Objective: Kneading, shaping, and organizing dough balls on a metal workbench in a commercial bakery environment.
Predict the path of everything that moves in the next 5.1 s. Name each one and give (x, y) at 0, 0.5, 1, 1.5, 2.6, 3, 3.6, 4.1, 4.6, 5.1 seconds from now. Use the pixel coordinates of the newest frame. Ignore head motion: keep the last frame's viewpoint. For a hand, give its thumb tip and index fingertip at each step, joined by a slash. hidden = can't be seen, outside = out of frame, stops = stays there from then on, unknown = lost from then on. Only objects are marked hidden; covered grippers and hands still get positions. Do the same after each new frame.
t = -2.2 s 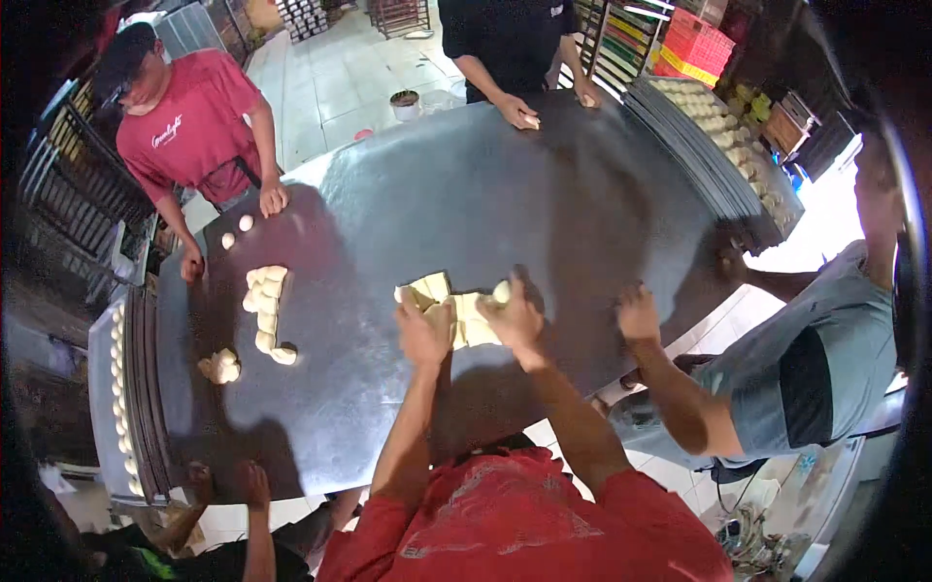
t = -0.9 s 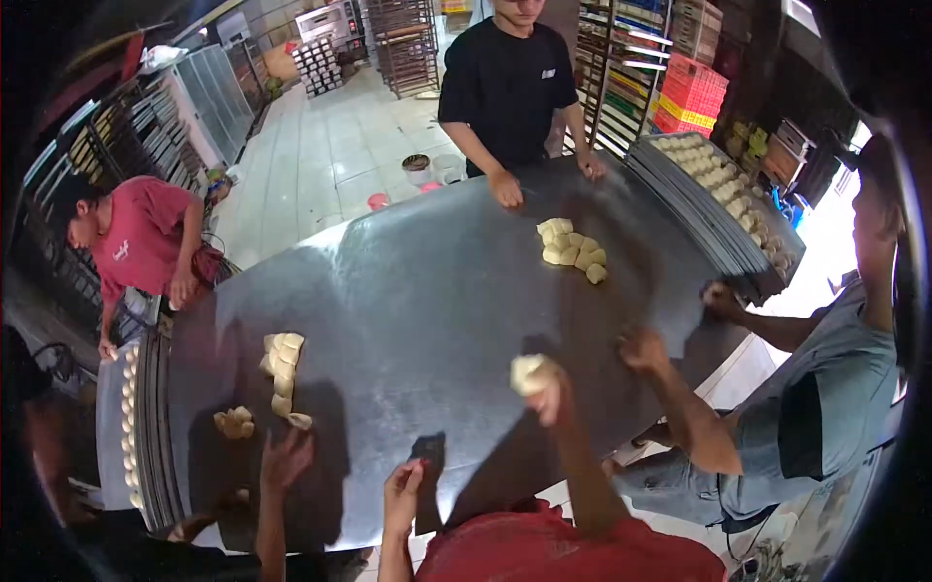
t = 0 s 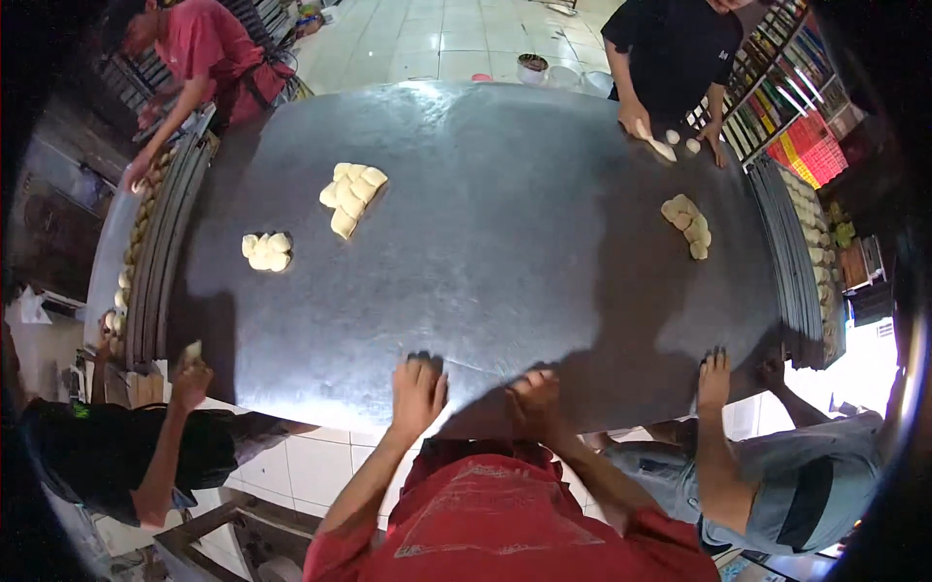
small dough ball: hidden hidden hidden (406, 349) (397, 238) stops
small dough ball: (573, 361) (569, 365) (549, 358) (524, 350) (445, 222) stops
small dough ball: hidden hidden hidden hidden hidden hidden hidden (518, 360) (510, 345) (502, 327)
left hand: (442, 369)/(432, 358) (395, 367)/(387, 362) (398, 336)/(391, 332) (413, 344)/(402, 330) (362, 220)/(347, 205) (409, 339)/(398, 324) (451, 335)/(432, 326) (432, 360)/(423, 357) (392, 364)/(386, 355) (403, 348)/(394, 329)
right hand: (520, 382)/(528, 379) (557, 358)/(562, 364) (549, 322)/(557, 325) (517, 347)/(532, 323) (476, 259)/(493, 230) (473, 315)/(474, 292) (526, 327)/(536, 329) (518, 354)/(525, 352) (556, 345)/(563, 345) (506, 335)/(507, 306)

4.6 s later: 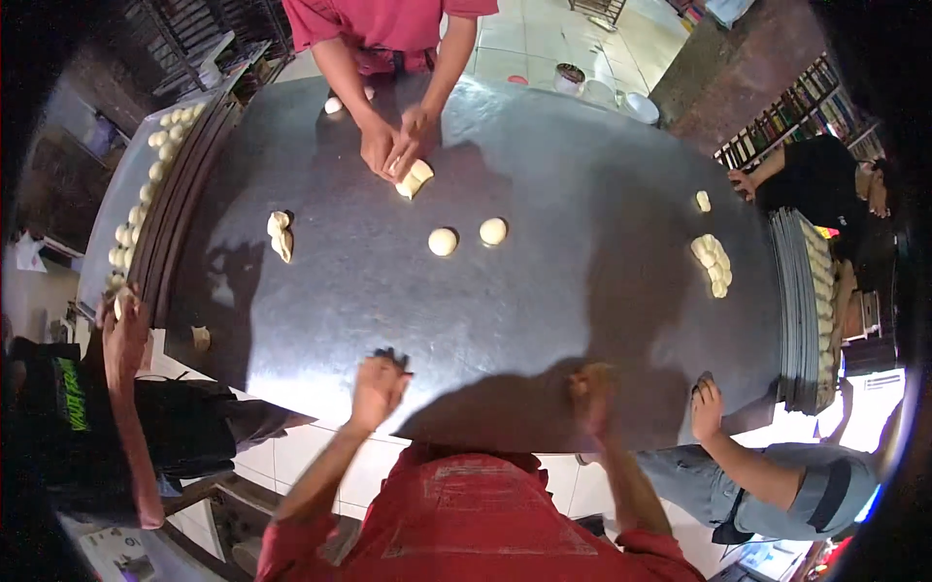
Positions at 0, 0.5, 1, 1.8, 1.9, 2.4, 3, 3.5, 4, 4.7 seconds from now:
small dough ball: hidden (418, 346) (441, 244) (313, 286) (313, 286) hidden hidden hidden hidden hidden
small dough ball: (544, 362) (542, 345) (484, 234) (408, 283) (408, 283) hidden hidden hidden hidden hidden
left hand: (414, 366)/(408, 357) (427, 352)/(421, 331) (449, 261)/(421, 241) (387, 423)/(378, 415) (375, 493)/(371, 489) outside outside outside outside unknown
right hand: (578, 363)/(584, 364) (532, 349)/(539, 321) (488, 254)/(489, 226) (448, 284)/(450, 254) (436, 325)/(438, 301) (264, 572)/(256, 572) outside outside outside unknown

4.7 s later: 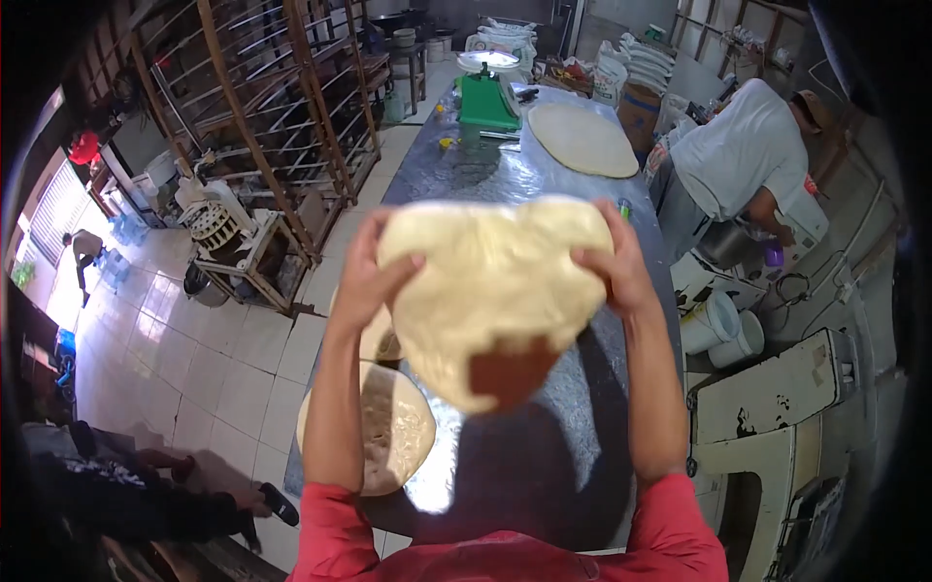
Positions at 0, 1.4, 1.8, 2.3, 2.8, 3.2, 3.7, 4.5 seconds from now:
large pale yellow dough slab: (492, 294) (469, 239) stops
green dough: hidden (554, 287) (592, 408) (552, 446) (547, 451) (555, 462) (553, 457) (548, 451)
left hand: (426, 262)/(413, 220) (533, 288)/(521, 283) (561, 431)/(550, 391) (541, 417)/(526, 402) (511, 453)/(499, 432) (533, 443)/(535, 433) (578, 459)/(576, 426) (537, 456)/(503, 421)
right hand: (576, 256)/(577, 218) (570, 283)/(565, 268) (625, 452)/(635, 396) (578, 440)/(602, 418) (591, 457)/(609, 429) (587, 459)/(586, 431) (546, 476)/(554, 442) (547, 444)/(565, 404)

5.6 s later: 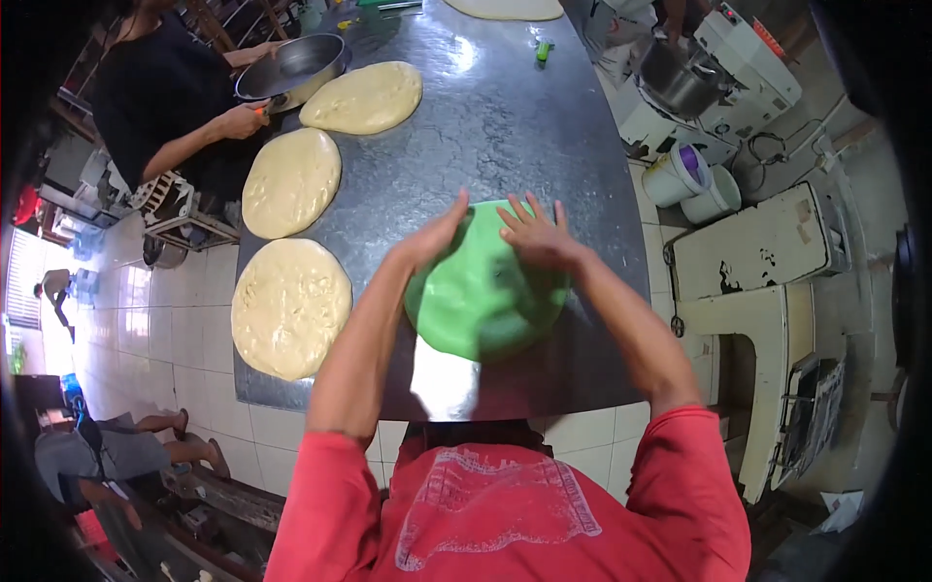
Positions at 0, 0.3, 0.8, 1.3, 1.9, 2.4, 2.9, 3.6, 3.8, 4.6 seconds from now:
green dough: (486, 279) (468, 281) (470, 282) (464, 295) (474, 290) (474, 289) (474, 292) (451, 232) (406, 89) (426, 207)
left hand: (472, 217)/(479, 231) (445, 259)/(416, 230) (456, 273)/(456, 265) (492, 385)/(482, 345) (429, 311)/(390, 285) (420, 233)/(409, 219) (443, 264)/(426, 252) (377, 238)/(349, 208) (313, 103)/(288, 82) (388, 167)/(377, 171)

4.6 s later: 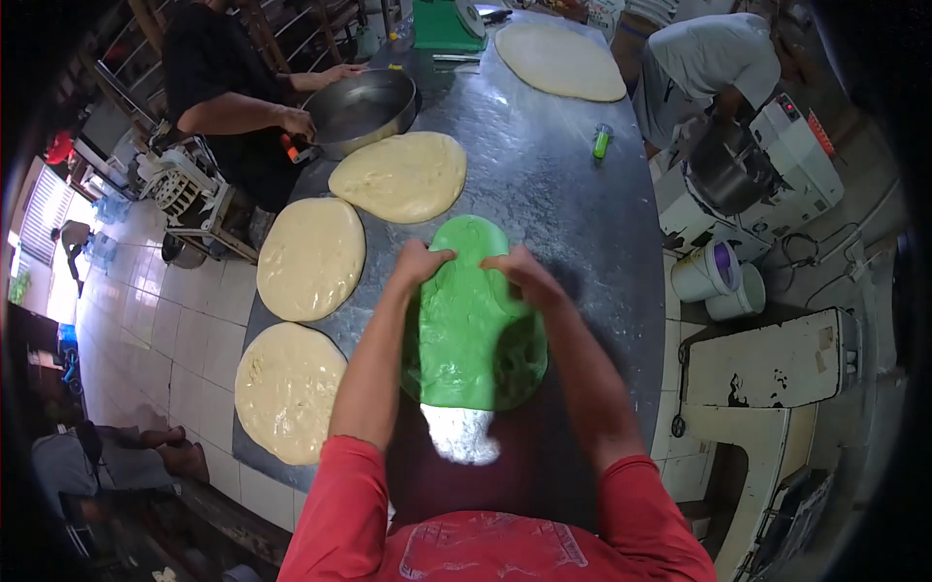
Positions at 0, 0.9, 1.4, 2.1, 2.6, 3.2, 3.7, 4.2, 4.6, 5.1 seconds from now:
left hand: (443, 259)/(431, 256) (413, 308)/(393, 295) (368, 303)/(363, 299) (465, 405)/(462, 359) (508, 337)/(503, 302) (706, 525)/(719, 510) outside outside outside outside
right hand: (492, 275)/(490, 274) (497, 307)/(522, 269) (484, 378)/(494, 339) (504, 499)/(531, 486) outside outside outside outside outside unknown

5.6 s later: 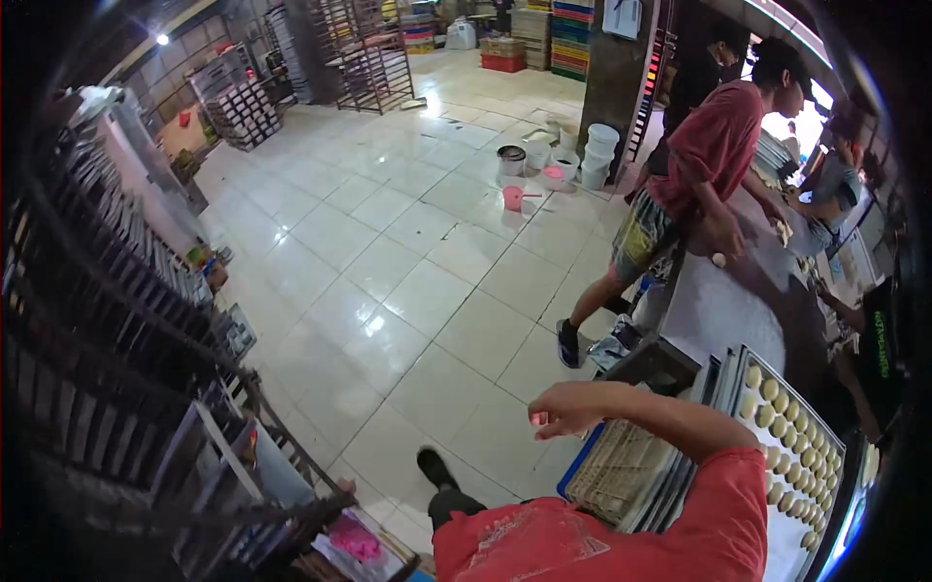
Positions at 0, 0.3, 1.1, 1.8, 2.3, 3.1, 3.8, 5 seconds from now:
pink dipper with brush: (513, 198) (513, 198) (513, 198) (513, 198) (513, 198) (498, 196) (472, 239) (533, 475)
white bucket of dark sprinkles: (564, 164) (564, 164) (564, 164) (564, 164) (564, 164) (562, 162) hidden (367, 426)
left hand: outside/(404, 579) (379, 494)/(386, 495) (437, 235)/(436, 247) (479, 178)/(477, 188) (521, 217)/(522, 226) (513, 203)/(514, 206) (506, 235)/(509, 244) (524, 434)/(525, 425)
right hand: (546, 432)/(547, 419) (533, 373)/(539, 372) (547, 196)/(546, 198) (570, 208)/(570, 218) (563, 192)/(563, 197) (570, 180)/(568, 182) (477, 190)/(475, 196) (398, 439)/(400, 442)

